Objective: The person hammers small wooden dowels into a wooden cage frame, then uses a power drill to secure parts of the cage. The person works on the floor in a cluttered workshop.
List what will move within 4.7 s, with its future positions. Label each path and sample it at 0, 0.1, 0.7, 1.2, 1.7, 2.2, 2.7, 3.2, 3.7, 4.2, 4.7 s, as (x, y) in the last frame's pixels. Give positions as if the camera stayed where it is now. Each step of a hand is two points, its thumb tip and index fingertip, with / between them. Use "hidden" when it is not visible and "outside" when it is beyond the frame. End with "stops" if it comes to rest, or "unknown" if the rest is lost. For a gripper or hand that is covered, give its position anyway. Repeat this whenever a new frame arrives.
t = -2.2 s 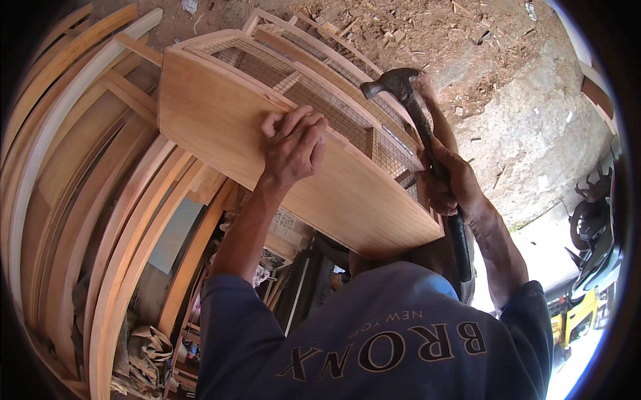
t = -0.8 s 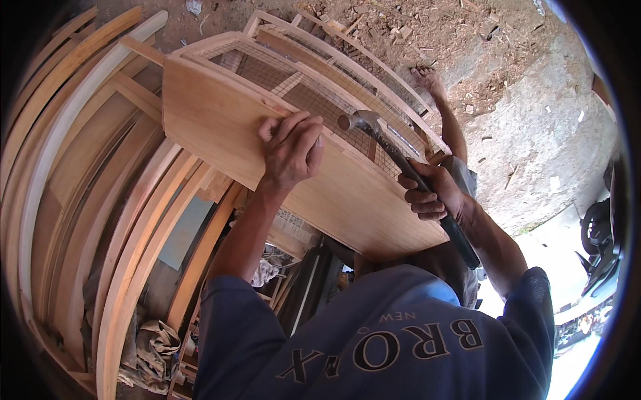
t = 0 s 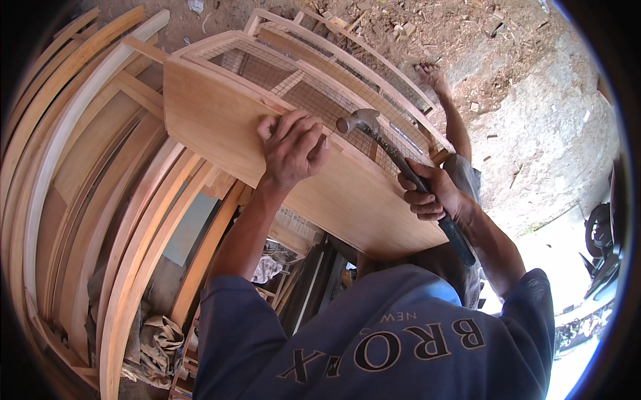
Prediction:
claw hammer with dark handle: (411, 176) (410, 176) (408, 172) (407, 173) (394, 188) (412, 190) (413, 182) (410, 170) (428, 158) (443, 156) (403, 179)
left hand: (329, 138)/(320, 128) (337, 142)/(321, 129) (346, 146)/(321, 129) (348, 148)/(321, 130) (347, 148)/(321, 133) (344, 146)/(320, 127) (348, 147)/(320, 130) stops
right hand: (411, 159)/(416, 188) (410, 157)/(416, 187) (410, 155)/(415, 185) (411, 155)/(414, 186) (409, 172)/(408, 205) (415, 172)/(408, 202) (419, 168)/(413, 200) (420, 160)/(417, 185) (431, 147)/(423, 175) (439, 147)/(429, 173) (410, 171)/(412, 178)

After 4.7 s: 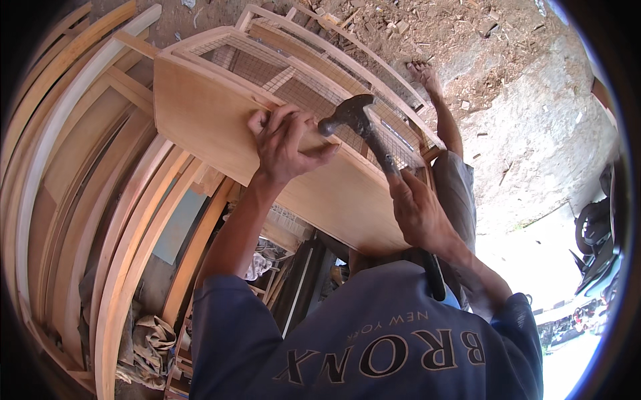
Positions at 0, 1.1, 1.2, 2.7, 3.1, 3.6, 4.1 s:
claw hammer with dark handle: (394, 178) (392, 177) (394, 175) (330, 274) (355, 271) (374, 268) (395, 271)
small wooden latch block: hidden hidden hidden (329, 130) (335, 123) (330, 130) (344, 113)
left hand: (341, 144)/(311, 122) (340, 147)/(310, 121) (340, 148)/(310, 120) (308, 248)/(316, 256) (338, 251)/(346, 258) (362, 251)/(370, 256) (381, 258)/(386, 261)
right hand: (402, 170)/(403, 177) (402, 172)/(407, 182) (396, 175)/(402, 186) (339, 142)/(332, 126) (345, 128)/(332, 117) (342, 129)/(323, 129) (354, 116)/(330, 100)

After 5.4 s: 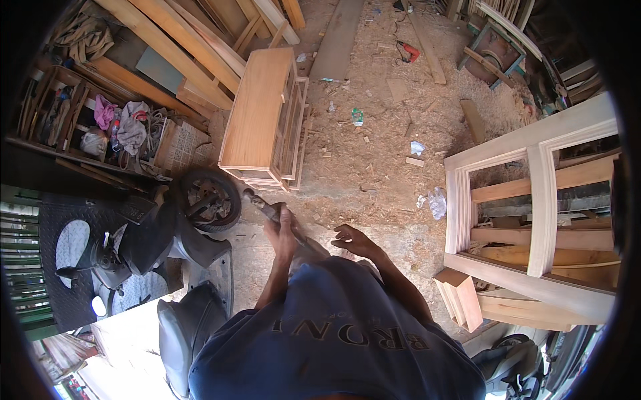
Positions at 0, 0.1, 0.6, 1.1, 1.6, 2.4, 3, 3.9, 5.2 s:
claw hammer with dark handle: (283, 222) (331, 214) (405, 201) (426, 162) (432, 111) (427, 135) (408, 129) (355, 121) (354, 125)
small wooden latch block: hidden hidden hidden (285, 118) (284, 117) (283, 112) (278, 109) (268, 94) (271, 94)
left hand: (284, 208)/(287, 210) (341, 212)/(342, 210) (333, 170)/(335, 171) (281, 121)/(284, 114) (280, 116)/(278, 113) (281, 117)/(280, 111) (281, 112)/(279, 109) (284, 103)/(277, 99) (283, 105)/(280, 100)
right hand: (331, 243)/(333, 231) (341, 248)/(343, 226) (391, 198)/(391, 204) (412, 155)/(415, 158) (421, 110)/(426, 112) (428, 136)/(433, 137) (397, 132)/(402, 130) (359, 124)/(359, 121) (316, 109)/(310, 107)

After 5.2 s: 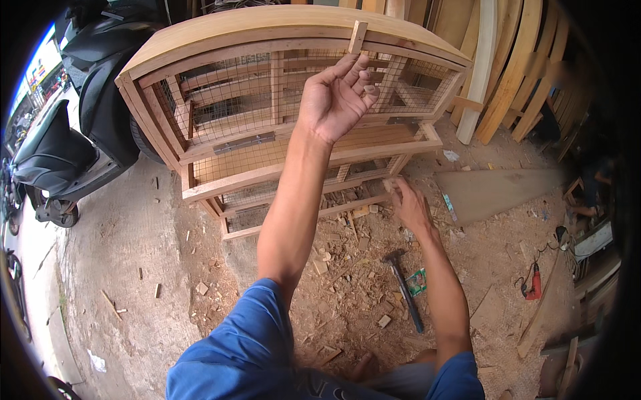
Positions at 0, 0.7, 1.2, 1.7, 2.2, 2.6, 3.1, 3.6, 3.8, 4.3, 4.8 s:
left hand: (345, 63)/(356, 54) (332, 53)/(346, 42) (346, 61)/(349, 37) (331, 65)/(334, 47) (355, 69)/(351, 52) (366, 73)/(357, 53) (362, 71)/(360, 48) (368, 72)/(358, 51) (372, 78)/(357, 53) (376, 85)/(356, 56) (376, 84)/(356, 57)
right hand: (395, 194)/(393, 178) (380, 54)/(377, 30) (369, 46)/(383, 37) (357, 37)/(369, 53) (358, 44)/(368, 64) (384, 56)/(386, 58) (368, 20)/(367, 16) (369, 28)/(378, 17) (360, 36)/(384, 16) (382, 45)/(381, 33) (381, 42)/(382, 33)

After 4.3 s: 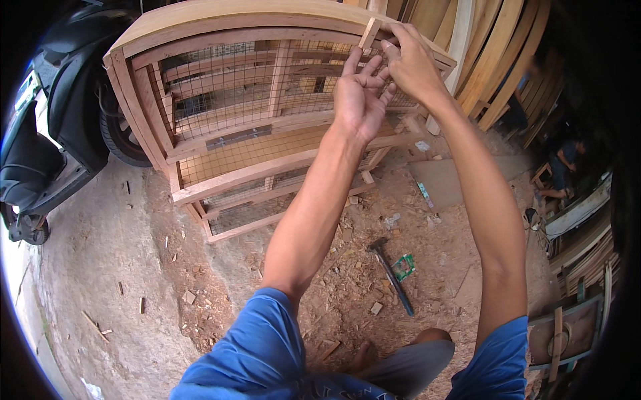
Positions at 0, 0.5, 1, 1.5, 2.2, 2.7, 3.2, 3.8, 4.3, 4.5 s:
left hand: (380, 81)/(354, 51) (381, 80)/(354, 52) (379, 80)/(347, 49) (360, 69)/(333, 42) (354, 76)/(324, 54) (347, 84)/(324, 55) (350, 77)/(327, 48) (350, 66)/(329, 44) (351, 62)/(330, 44) (352, 61)/(330, 44)
right hand: (384, 43)/(382, 31) (386, 41)/(385, 32) (386, 54)/(384, 52) (386, 85)/(388, 81) (385, 208)/(382, 206) (389, 222)/(386, 220) (354, 46)/(375, 33) (372, 41)/(367, 21) (379, 43)/(359, 23) (378, 45)/(360, 25)

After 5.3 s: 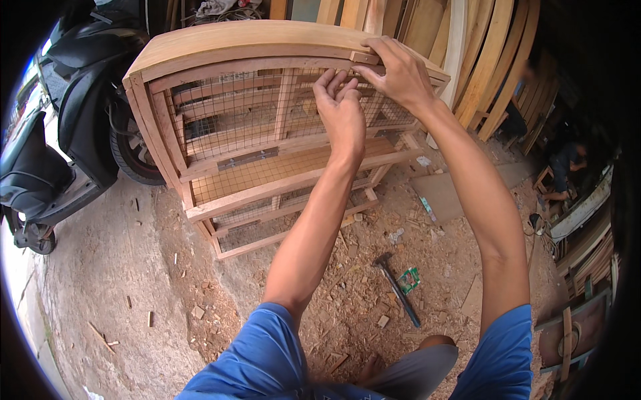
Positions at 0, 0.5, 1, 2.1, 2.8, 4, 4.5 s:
left hand: (352, 92)/(332, 71) (367, 99)/(352, 76) (362, 98)/(336, 75) (362, 99)/(339, 74) (367, 100)/(336, 77) (355, 101)/(342, 71) (356, 94)/(344, 69)
right hand: (358, 68)/(367, 42) (363, 71)/(372, 47) (359, 59)/(369, 53) (361, 55)/(370, 62) (361, 56)/(371, 61) (397, 262)/(401, 261) (393, 267)/(397, 265)

